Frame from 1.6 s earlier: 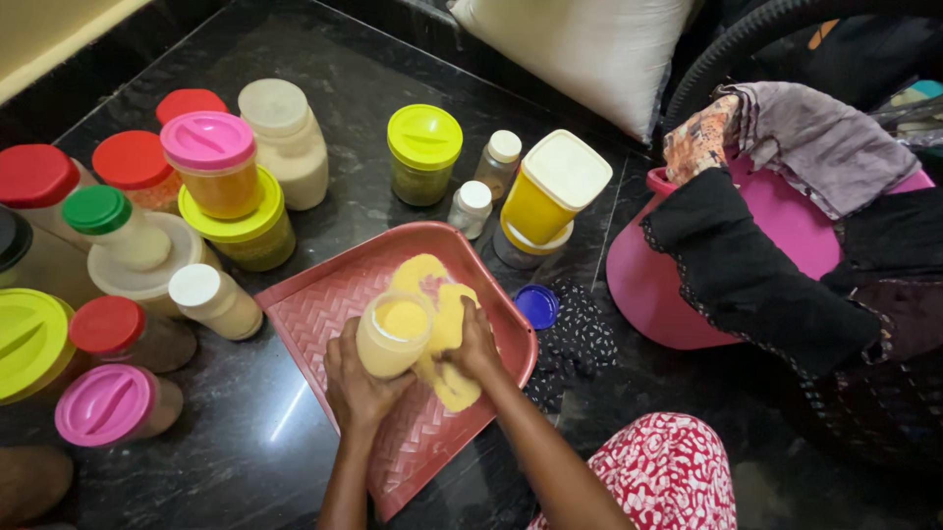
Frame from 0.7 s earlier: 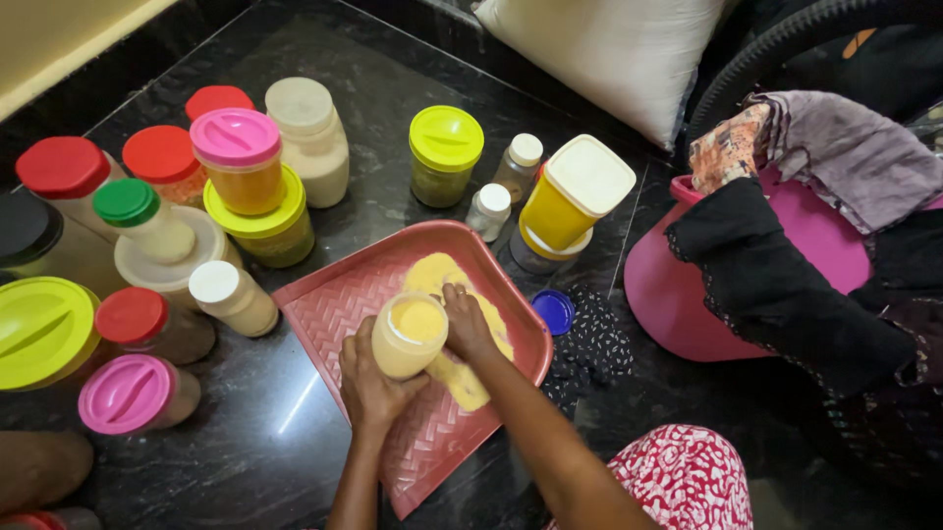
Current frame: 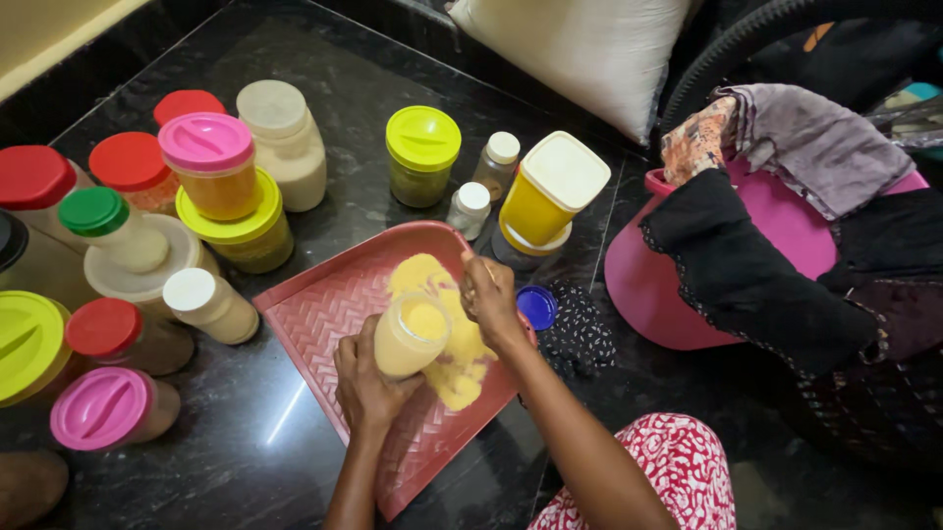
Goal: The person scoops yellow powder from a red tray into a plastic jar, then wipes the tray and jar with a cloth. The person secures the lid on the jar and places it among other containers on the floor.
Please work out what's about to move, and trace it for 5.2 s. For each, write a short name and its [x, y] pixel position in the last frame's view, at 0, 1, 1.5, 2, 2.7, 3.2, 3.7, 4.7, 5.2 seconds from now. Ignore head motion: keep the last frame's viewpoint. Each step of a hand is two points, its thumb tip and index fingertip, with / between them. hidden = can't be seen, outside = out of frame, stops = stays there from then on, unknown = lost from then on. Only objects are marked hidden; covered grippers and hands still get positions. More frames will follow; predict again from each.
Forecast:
open clear plastic jar of yellow powder: [411, 336] [411, 335] [394, 338] [398, 337] [394, 339] [391, 341] [395, 342] [431, 332] [429, 334]
left hand: [420, 380]/[378, 315] [421, 380]/[379, 317] [412, 379]/[360, 319] [411, 382]/[366, 318] [412, 378]/[366, 320] [412, 379]/[366, 321] [412, 382]/[365, 323] [438, 377]/[398, 315] [439, 377]/[397, 315]
right hand: [470, 259]/[475, 290] [466, 260]/[465, 277] [426, 392]/[485, 337] [413, 325]/[451, 285] [423, 304]/[411, 282] [397, 321]/[420, 270] [423, 286]/[424, 275] [450, 244]/[451, 273] [452, 249]/[460, 278]

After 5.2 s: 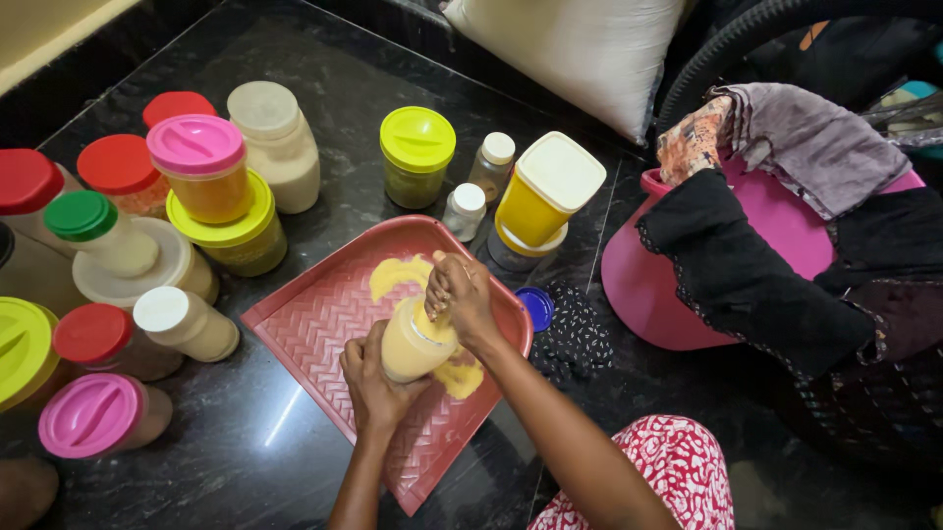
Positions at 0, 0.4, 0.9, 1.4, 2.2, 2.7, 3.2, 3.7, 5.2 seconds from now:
open clear plastic jar of yellow powder: [418, 340] [419, 339] [397, 356] [397, 358] [383, 353] [378, 355] [373, 351] [375, 352] [382, 352]
left hand: [429, 383]/[385, 321] [428, 382]/[385, 323] [421, 378]/[374, 331] [424, 376]/[379, 333] [413, 376]/[366, 331] [410, 378]/[361, 336] [403, 369]/[357, 333] [408, 374]/[359, 333] [405, 367]/[367, 330]
right hand: [439, 254]/[449, 283] [459, 253]/[469, 281] [465, 294]/[460, 290] [458, 297]/[456, 298] [464, 298]/[456, 288] [432, 362]/[490, 336] [434, 303]/[469, 287] [432, 331]/[467, 319] [366, 297]/[399, 249]

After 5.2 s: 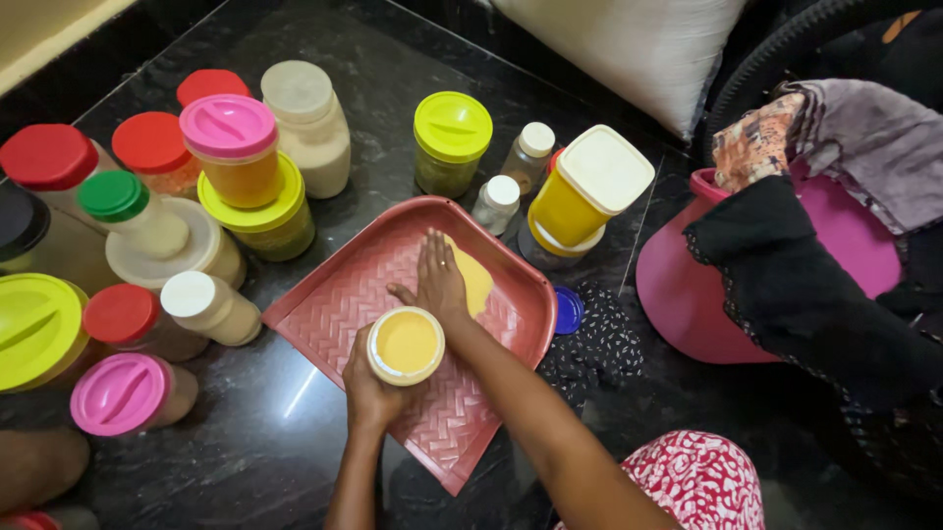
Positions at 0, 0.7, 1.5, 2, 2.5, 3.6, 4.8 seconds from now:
open clear plastic jar of yellow powder: [405, 347] [408, 347] [432, 356] [439, 348] [438, 347] [442, 346] [451, 367]
left hand: [428, 365]/[390, 324] [431, 367]/[392, 322] [449, 381]/[413, 328] [461, 372]/[416, 324] [459, 366]/[417, 319] [461, 373]/[417, 322] [554, 416]/[536, 370]
right hand: [389, 287]/[424, 239] [419, 283]/[427, 253] [458, 307]/[464, 308] [506, 253]/[513, 274] [467, 251]/[464, 282] [483, 275]/[482, 273] [507, 290]/[495, 291]

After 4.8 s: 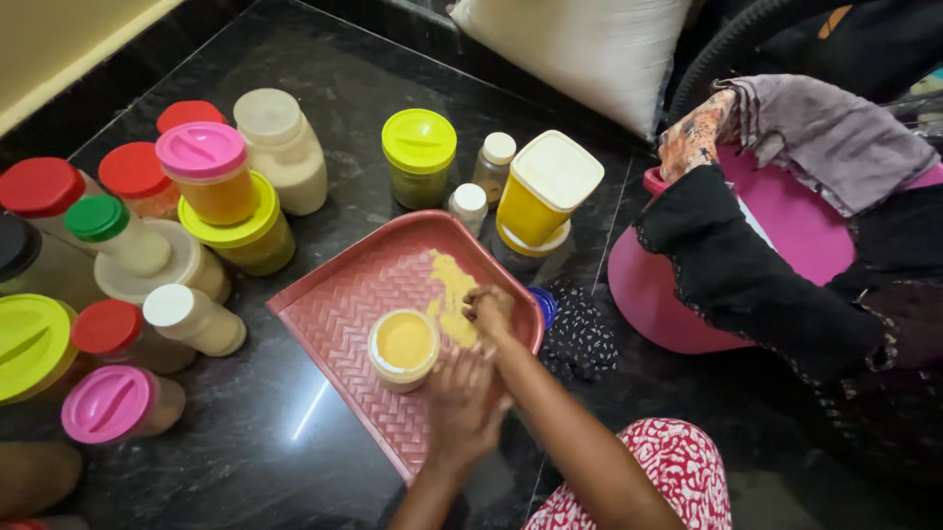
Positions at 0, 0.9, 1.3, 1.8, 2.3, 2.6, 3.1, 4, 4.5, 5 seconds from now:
red plastic winnowing tray: [410, 336] [410, 336] [410, 336] [410, 336] [410, 336] [397, 339] [382, 341] [349, 331] [332, 336] [351, 261]
open clear plastic jar of yellow powder: [402, 349] [402, 349] [402, 349] [399, 350] [398, 343] [365, 348] [288, 379] [112, 473] [125, 475] [120, 492]
left hand: [507, 400]/[489, 356] [451, 299]/[450, 272] [475, 288]/[453, 251] [440, 362]/[365, 315] [438, 358]/[372, 307] [406, 359]/[333, 316] [331, 378]/[237, 347] [180, 457]/[64, 428] [178, 461]/[35, 459] [174, 464]/[53, 459]
right hand: [478, 289]/[467, 290] [466, 277]/[452, 270] [455, 297]/[446, 266] [425, 345]/[418, 335] [427, 327]/[402, 335] [465, 296]/[476, 283] [478, 290]/[498, 294] [465, 303]/[474, 298] [461, 302]/[470, 302] [509, 264]/[511, 259]

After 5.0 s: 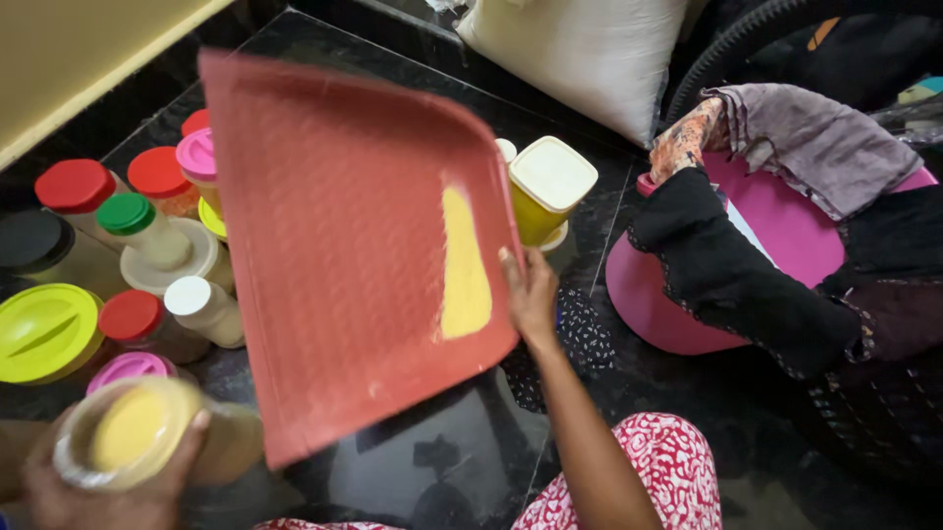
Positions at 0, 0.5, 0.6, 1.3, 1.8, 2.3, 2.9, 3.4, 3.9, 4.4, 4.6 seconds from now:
red plastic winnowing tray: [361, 250] [388, 164] [378, 162] [341, 150] [339, 154] [334, 158] [349, 158] [351, 157] [372, 146] [381, 147] [373, 150]
open clear plastic jar of yellow powder: [155, 436] [395, 345] [413, 345] [421, 330] stops
left hand: [201, 417]/[99, 406] [431, 355]/[390, 313] [449, 351]/[412, 311] [320, 281]/[326, 279] [308, 288]/[311, 284] [311, 285]/[316, 279] [299, 293]/[325, 270] [293, 299]/[315, 281] [302, 296]/[314, 281] [321, 287]/[328, 277] [315, 293]/[318, 283]
right hand: [507, 252]/[509, 248] [517, 236]/[524, 233] [510, 237]/[515, 242] [469, 247]/[473, 242] [484, 233]/[466, 256] [507, 236]/[482, 227] [507, 244]/[499, 233] [505, 246]/[490, 239] [506, 249]/[510, 249] [493, 243]/[477, 247] [486, 245]/[486, 234]

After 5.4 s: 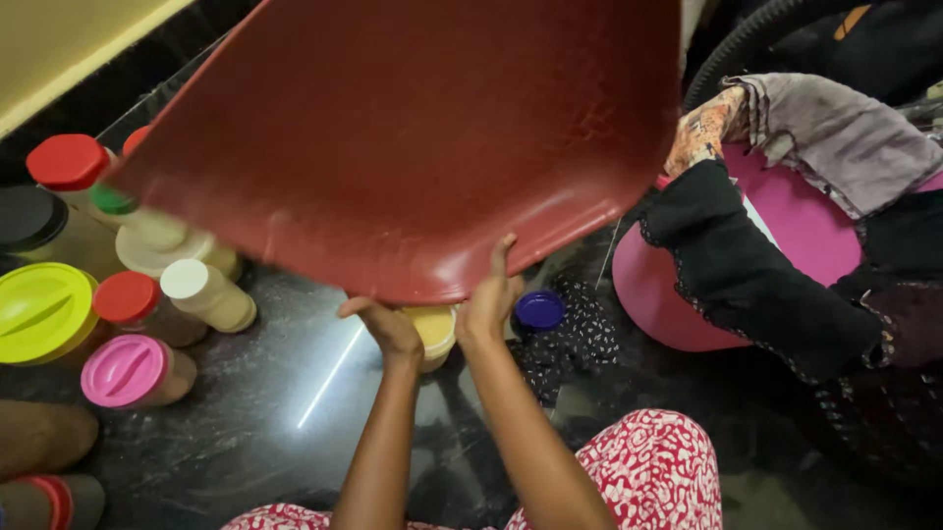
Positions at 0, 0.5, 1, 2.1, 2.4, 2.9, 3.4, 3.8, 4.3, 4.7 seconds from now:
red plastic winnowing tray: [420, 125] [467, 103] [366, 158] [347, 141] [345, 139] [343, 143] [398, 131] [413, 123] [324, 153] [373, 209]
open clear plastic jar of yellow powder: [432, 336] [432, 336] [432, 336] [432, 336] [432, 336] [432, 336] [432, 336] [432, 336] [432, 360] [487, 401]
left hand: [340, 302]/[342, 253] [440, 295]/[382, 257] [336, 256]/[365, 237] [305, 293]/[332, 253] [308, 289]/[338, 252] [311, 295]/[336, 256] [317, 283]/[326, 253] [311, 282]/[303, 259] [292, 289]/[294, 273] [321, 318]/[346, 309]
right hand: [507, 240]/[498, 244] [499, 240]/[500, 240] [484, 231]/[503, 208] [364, 254]/[367, 208] [361, 275]/[376, 255] [399, 260]/[398, 225] [511, 225]/[545, 199] [512, 229]/[532, 202] [414, 370]/[445, 307] [474, 412]/[496, 346]

